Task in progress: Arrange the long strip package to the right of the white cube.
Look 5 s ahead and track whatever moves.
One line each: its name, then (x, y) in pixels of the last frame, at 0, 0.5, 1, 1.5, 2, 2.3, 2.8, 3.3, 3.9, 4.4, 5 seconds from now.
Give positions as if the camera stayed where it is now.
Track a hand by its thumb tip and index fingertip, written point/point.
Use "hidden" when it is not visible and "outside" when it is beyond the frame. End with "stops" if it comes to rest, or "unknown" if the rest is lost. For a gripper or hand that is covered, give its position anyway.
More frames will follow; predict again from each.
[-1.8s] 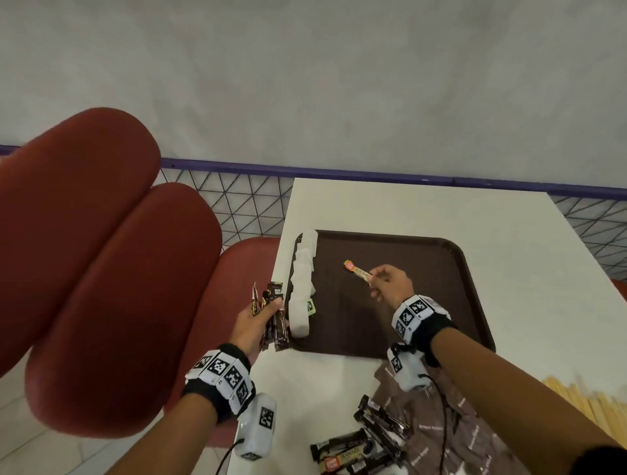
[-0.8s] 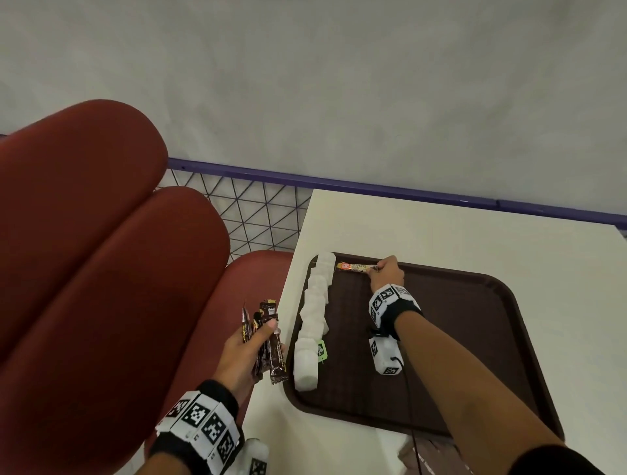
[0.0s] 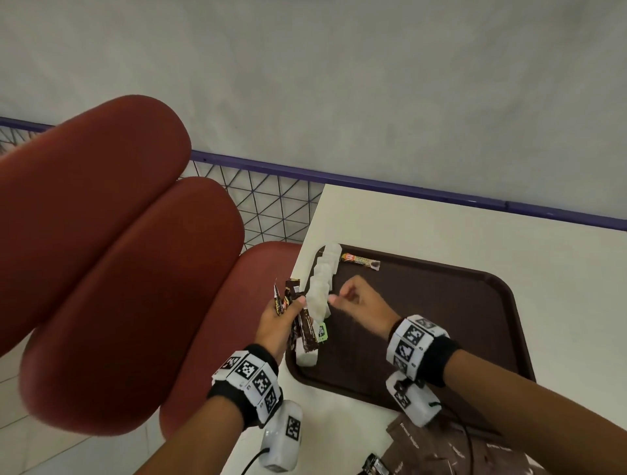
orange coffee stick packet: hidden (335, 310) (336, 317) (356, 285) (357, 270) stops
orange coffee stick packet: hidden hidden hidden hidden hidden hidden hidden hidden (340, 315) (351, 293) (356, 279)
bunch of dark stick packets: (296, 311) (299, 314) (303, 311) (292, 310) (272, 313) (276, 315) (291, 313) (310, 312) (299, 309) (291, 304) (270, 308)
left hand: (304, 299)/(300, 295) (309, 300)/(309, 302) (314, 305)/(311, 301) (303, 303)/(300, 302) (283, 306)/(282, 305) (286, 307)/(285, 305) (302, 311)/(302, 305) (324, 310)/(325, 301) (317, 306)/(314, 301) (306, 300)/(305, 295) (283, 302)/(283, 301)
right hand: (329, 297)/(341, 295) (344, 325)/(354, 320) (346, 330)/(351, 327) (364, 294)/(364, 283) (368, 272)/(368, 263) (368, 273)/(369, 263) (344, 288)/(346, 282) (318, 332)/(331, 329) (347, 325)/(352, 312) (357, 299)/(357, 287) (363, 282)/(367, 273)

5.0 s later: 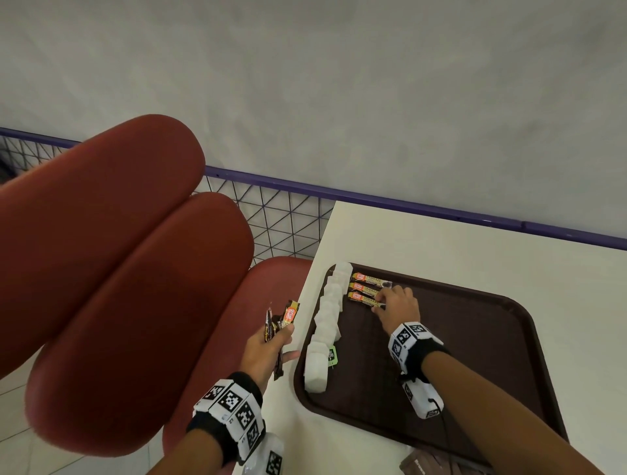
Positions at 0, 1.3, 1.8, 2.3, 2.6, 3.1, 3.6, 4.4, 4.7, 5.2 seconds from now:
orange coffee stick packet: hidden (345, 317) (344, 340) (355, 320) (369, 308) (363, 307) stops
orange coffee stick packet: hidden hidden hidden hidden hidden hidden hidden (333, 338) (337, 341) (365, 323)
bunch of dark stick packets: (279, 330) (318, 343) (300, 330) (295, 328) (281, 335) (276, 337) (289, 329) hidden hidden hidden
left hand: (292, 324)/(292, 322) (334, 340)/(336, 329) (322, 322)/(322, 330) (314, 321)/(315, 325) (298, 323)/(296, 329) (291, 325)/(294, 328) (297, 320)/(302, 312) (308, 326)/(312, 328) (314, 335)/(315, 324) (296, 330)/(296, 325)
right hand: (375, 303)/(378, 294) (347, 320)/(350, 326) (345, 329)/(337, 328) (357, 328)/(359, 317) (373, 311)/(377, 301) (368, 310)/(372, 300) (347, 318)/(350, 310) (343, 345)/(337, 334) (342, 349)/(340, 332) (371, 329)/(374, 316)

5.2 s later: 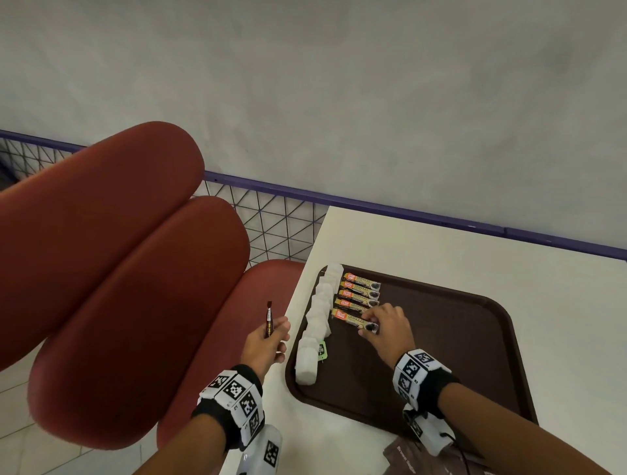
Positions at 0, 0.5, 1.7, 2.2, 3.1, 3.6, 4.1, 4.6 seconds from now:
orange coffee stick packet: (269, 321) (272, 322) (321, 333) (348, 328) stops
left hand: (288, 325)/(288, 320) (285, 322)/(286, 326) (307, 327)/(310, 324) (290, 337)/(292, 328) (303, 388)/(309, 379) outside outside outside
right hand: (359, 326)/(362, 313) (358, 320)/(362, 307) (328, 348)/(330, 331) (356, 335)/(357, 320) (363, 352)/(363, 340) outside/(383, 471) outside outside

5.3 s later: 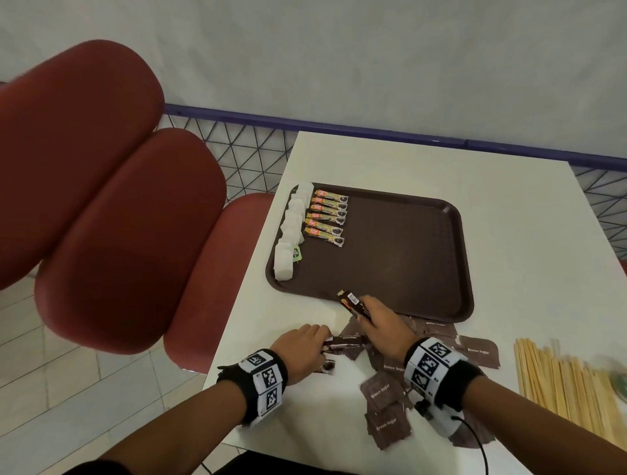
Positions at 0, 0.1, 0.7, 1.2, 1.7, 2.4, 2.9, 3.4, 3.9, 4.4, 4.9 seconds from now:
orange coffee stick packet: hidden hidden hidden hidden hidden (320, 278) (341, 262) (325, 243) (320, 247) stops
orange coffee stick packet: hidden hidden hidden hidden hidden (305, 284) (280, 290) (256, 300) (248, 301) stops
bunch of dark stick packets: (338, 346) (335, 341) (321, 336) (315, 344) (313, 319) (286, 274) (261, 278) (239, 290) (231, 293) stops
small bunch of dark stick packets: (355, 306) (352, 304) (322, 292) (348, 286) (344, 283) (313, 283) hidden hidden hidden hidden hidden
left hand: (324, 349)/(325, 332) (318, 342)/(320, 329) (324, 341)/(324, 326) (315, 358)/(306, 334) (311, 333)/(307, 323) (300, 267)/(287, 262) (277, 271)/(262, 269) (250, 281)/(240, 279) (243, 283)/(232, 282) (242, 279)/(230, 276) (245, 279)/(233, 275)
right hand: (359, 313)/(353, 309) (357, 314)/(355, 316) (325, 304)/(325, 305) (343, 297)/(344, 292) (345, 295)/(347, 286) (311, 291)/(316, 283) (355, 270)/(340, 252) (329, 248)/(325, 231) (334, 249)/(327, 240) (332, 249)/(323, 230) (328, 252)/(320, 232)

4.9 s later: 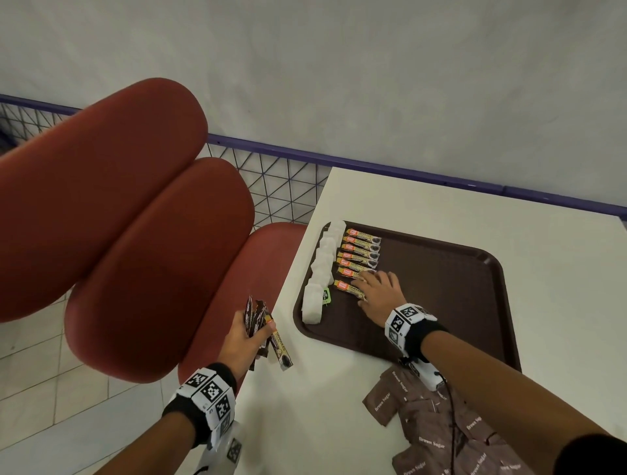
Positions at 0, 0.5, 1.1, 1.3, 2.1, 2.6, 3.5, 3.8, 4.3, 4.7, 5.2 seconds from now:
orange coffee stick packet: (278, 343) (280, 341) (288, 337) (294, 331) (357, 298) (350, 297) (358, 297) stops
orange coffee stick packet: hidden hidden hidden hidden hidden hidden hidden (342, 314) (369, 311) (360, 323) (354, 303)
bunch of dark stick packets: (256, 325) (256, 324) (262, 319) (268, 315) (285, 310) (271, 314) (297, 312) (307, 310) (295, 305) stops
left hand: (274, 322)/(262, 317) (275, 320)/(263, 316) (280, 316)/(268, 311) (286, 312)/(273, 308) (299, 310)/(287, 304) (287, 315)/(275, 309) (307, 311)/(302, 304) (319, 308)/(318, 303) (310, 301)/(310, 300) (315, 305)/(311, 300) (315, 309)/(309, 301)
right hand: (359, 297)/(352, 275) (359, 301)/(349, 290) (359, 301)/(350, 287) (344, 307)/(338, 297) (360, 306)/(362, 293) (356, 301)/(357, 284) (319, 313)/(320, 308) (322, 315)/(320, 317) (341, 314)/(350, 305) (334, 322)/(336, 306) (340, 304)/(329, 290)

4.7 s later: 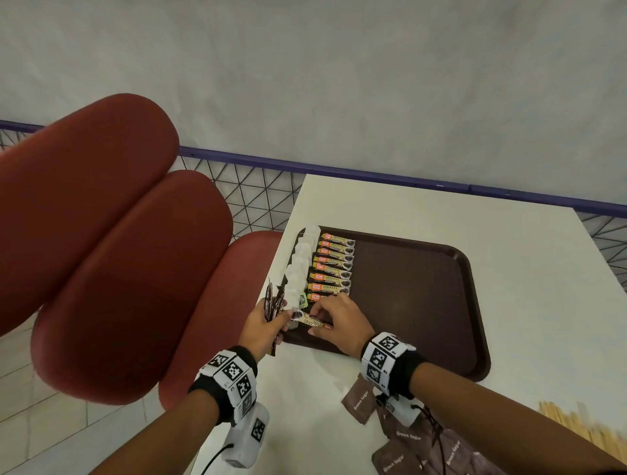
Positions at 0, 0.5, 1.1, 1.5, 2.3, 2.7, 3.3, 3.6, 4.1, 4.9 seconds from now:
orange coffee stick packet: (310, 319) (304, 301) (328, 302) (325, 307) stops
orange coffee stick packet: hidden hidden hidden hidden hidden (266, 330) (292, 329) (304, 307) (313, 306) (322, 319)
bunch of dark stick packets: (274, 309) (273, 309) (255, 315) (254, 317) (256, 316) (256, 312) (274, 307) (270, 309) (264, 308) (254, 313)
left hand: (290, 310)/(286, 306) (290, 314)/(285, 307) (271, 315)/(268, 308) (270, 318)/(266, 311) (270, 311)/(267, 311) (272, 309)/(264, 308) (290, 304)/(285, 302) (286, 307)/(283, 310) (278, 308)/(270, 312) (265, 313)/(265, 315)
right hand: (309, 325)/(311, 310) (314, 307)/(303, 294) (345, 311)/(353, 308) (344, 311)/(351, 311) (337, 320)/(328, 304) (321, 318)/(315, 305) (290, 321)/(287, 289) (305, 308)/(301, 291) (323, 303)/(322, 299) (333, 316)/(338, 309)

